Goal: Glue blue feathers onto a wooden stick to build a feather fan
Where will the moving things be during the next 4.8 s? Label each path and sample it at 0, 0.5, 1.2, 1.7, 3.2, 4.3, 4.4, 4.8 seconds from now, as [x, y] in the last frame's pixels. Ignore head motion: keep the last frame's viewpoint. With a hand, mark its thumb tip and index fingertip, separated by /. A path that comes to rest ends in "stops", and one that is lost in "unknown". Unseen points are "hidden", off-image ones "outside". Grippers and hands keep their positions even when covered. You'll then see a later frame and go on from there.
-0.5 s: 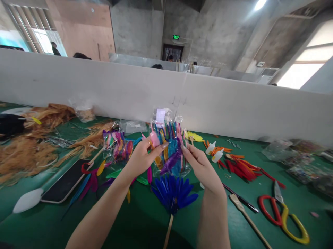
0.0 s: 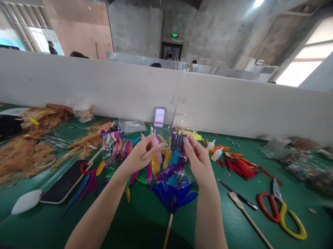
clear plastic bag of multicolored feathers: [171, 163] [175, 161] [169, 180] [169, 191] [171, 158] stops
left hand: [165, 143]/[164, 148] [156, 140]/[168, 142] [153, 149]/[162, 144] [148, 149]/[157, 153] [159, 154]/[158, 152] [164, 160]/[160, 155] [164, 160]/[159, 154] [164, 155]/[162, 152]
right hand: [185, 141]/[177, 142] [195, 138]/[182, 136] [184, 148]/[179, 143] [193, 150]/[185, 153] [200, 140]/[203, 132] [179, 155]/[181, 153] [175, 158]/[180, 154] [172, 158]/[177, 154]

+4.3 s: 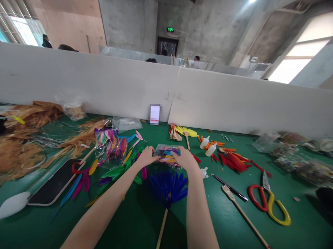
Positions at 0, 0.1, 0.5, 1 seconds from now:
clear plastic bag of multicolored feathers: [168, 154] [167, 154] [166, 153] [150, 142]
left hand: [160, 157]/[155, 153] [160, 157]/[155, 151] [159, 152]/[158, 149] [133, 135]/[129, 133]
right hand: [174, 152]/[177, 150] [170, 155]/[176, 151] [168, 155]/[172, 151] [165, 148]/[167, 140]

